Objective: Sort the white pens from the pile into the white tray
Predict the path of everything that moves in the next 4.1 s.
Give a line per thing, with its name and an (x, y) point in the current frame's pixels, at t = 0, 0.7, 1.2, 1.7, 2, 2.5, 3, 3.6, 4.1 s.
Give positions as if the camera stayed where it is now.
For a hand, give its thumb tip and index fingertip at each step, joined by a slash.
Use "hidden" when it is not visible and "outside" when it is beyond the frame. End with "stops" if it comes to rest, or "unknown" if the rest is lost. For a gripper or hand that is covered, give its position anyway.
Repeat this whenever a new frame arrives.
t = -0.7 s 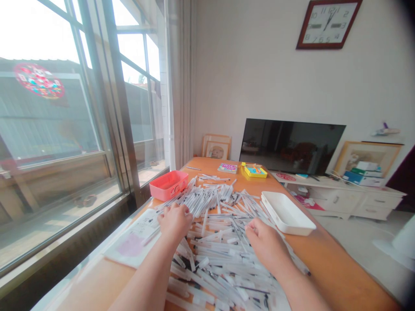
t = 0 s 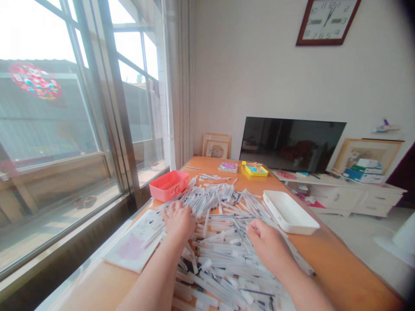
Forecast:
left hand: (191, 215)/(191, 215) (191, 212)/(192, 215) (196, 211)/(194, 214) (202, 210)/(197, 210) (208, 208)/(200, 206) (215, 211)/(207, 204) (224, 222)/(225, 214) (209, 214)/(215, 211) (220, 221)/(223, 220)

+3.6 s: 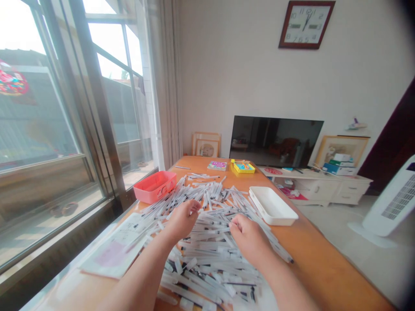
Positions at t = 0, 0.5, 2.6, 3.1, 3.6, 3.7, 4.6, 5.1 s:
thin pen refill: (226, 224) (227, 223) (241, 213) hidden hidden hidden hidden hidden
translucent white pen: hidden hidden (218, 203) (182, 194) (165, 195) (157, 193) (201, 206) (205, 209)
left hand: (195, 213)/(201, 209) (205, 220)/(209, 218) (223, 209)/(223, 209) (187, 193)/(193, 197) (170, 191)/(174, 195) (163, 189)/(168, 192) (211, 205)/(211, 213) (212, 207)/(212, 213)
right hand: (234, 225)/(234, 231) (233, 223)/(233, 228) (249, 206)/(245, 218) (207, 249)/(211, 257) (190, 310)/(193, 310) (209, 271)/(207, 272) (227, 222)/(226, 230) (224, 218)/(222, 234)

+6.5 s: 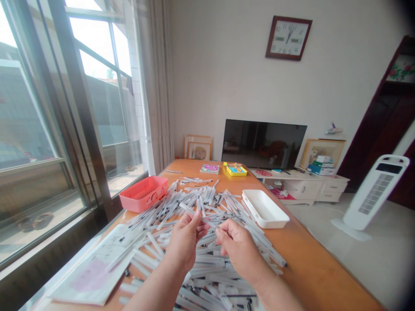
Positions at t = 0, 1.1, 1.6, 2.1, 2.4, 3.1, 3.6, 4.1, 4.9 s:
translucent white pen: (194, 215) (193, 214) (193, 215) (193, 213) (193, 217) (193, 216) (203, 215) (203, 221) (205, 223)
left hand: (203, 212)/(202, 218) (202, 212)/(201, 220) (203, 212)/(202, 221) (207, 214)/(203, 226) (208, 214)/(207, 221) (202, 212)/(199, 220) (196, 208)/(202, 205) (195, 209)/(197, 206) (194, 209)/(196, 209)
right hand: (218, 228)/(220, 239) (222, 224)/(219, 236) (220, 227)/(220, 242) (217, 235)/(219, 241) (218, 236)/(219, 242) (228, 235)/(223, 230) (221, 227)/(217, 243) (220, 229)/(214, 245) (220, 230)/(218, 247)

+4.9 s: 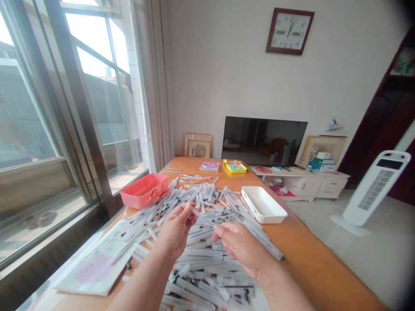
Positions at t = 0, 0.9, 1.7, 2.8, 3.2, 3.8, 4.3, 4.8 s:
translucent white pen: (203, 218) (204, 217) (202, 219) (200, 219) (210, 219) (205, 213) (206, 216) (171, 204)
left hand: (193, 204)/(195, 205) (193, 204)/(194, 209) (192, 204)/(194, 206) (193, 204)/(191, 207) (181, 202)/(177, 210) (191, 208)/(184, 206) (199, 210)/(197, 213) (177, 201)/(177, 200)
right hand: (218, 225)/(216, 241) (217, 224)/(216, 239) (214, 227)/(214, 241) (211, 230)/(217, 244) (218, 228)/(227, 242) (220, 226)/(223, 236) (226, 223)/(219, 223) (229, 230)/(225, 229)

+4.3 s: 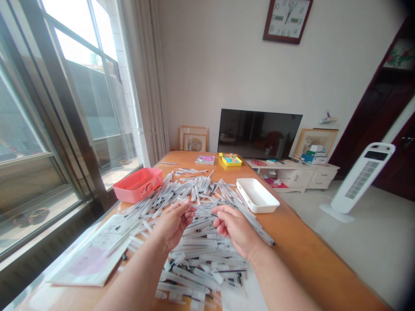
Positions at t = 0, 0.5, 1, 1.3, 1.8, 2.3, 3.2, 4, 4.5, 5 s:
translucent white pen: (200, 207) (165, 196) hidden hidden hidden hidden hidden hidden hidden hidden
translucent white pen with black tip: hidden hidden hidden hidden hidden hidden (214, 191) (221, 205) (209, 219) (209, 219)
left hand: (192, 202)/(191, 205) (170, 193)/(171, 193) (207, 221)/(214, 213) (206, 222)/(212, 213) (205, 223)/(211, 213) (204, 224)/(211, 214) (203, 213)/(204, 210) (204, 206)/(204, 203) (203, 207)/(210, 211) (203, 202)/(203, 215)
right hand: (219, 213)/(213, 213) (222, 220)/(219, 219) (232, 207)/(228, 206) (242, 192)/(241, 188) (227, 186)/(226, 182) (214, 185)/(214, 182) (228, 184)/(228, 182) (235, 209)/(232, 203) (218, 221)/(212, 240) (213, 222)/(218, 233)

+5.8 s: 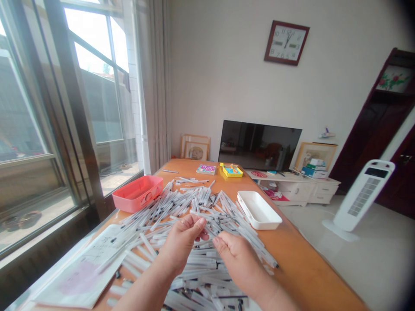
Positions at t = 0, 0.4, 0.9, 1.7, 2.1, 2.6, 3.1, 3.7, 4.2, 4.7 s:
translucent white pen with black tip: (210, 231) (209, 232) (209, 232) (212, 230) (209, 229) (214, 225) (219, 228) (214, 227) (211, 225) (209, 225)
left hand: (205, 219)/(206, 228) (206, 220)/(208, 224) (206, 219)/(203, 235) (206, 220)/(212, 223) (204, 216)/(205, 227) (196, 212)/(196, 215) (202, 222)/(201, 210) (204, 218)/(207, 220) (196, 214)/(198, 216) (195, 213)/(195, 218)
right hand: (216, 239)/(222, 255) (218, 238)/(217, 255) (217, 239)/(222, 257) (221, 233)/(215, 251) (217, 239)/(220, 251) (224, 236)/(227, 249) (229, 238)/(227, 236) (223, 240)/(221, 230) (227, 227)/(222, 241) (225, 227)/(221, 241)

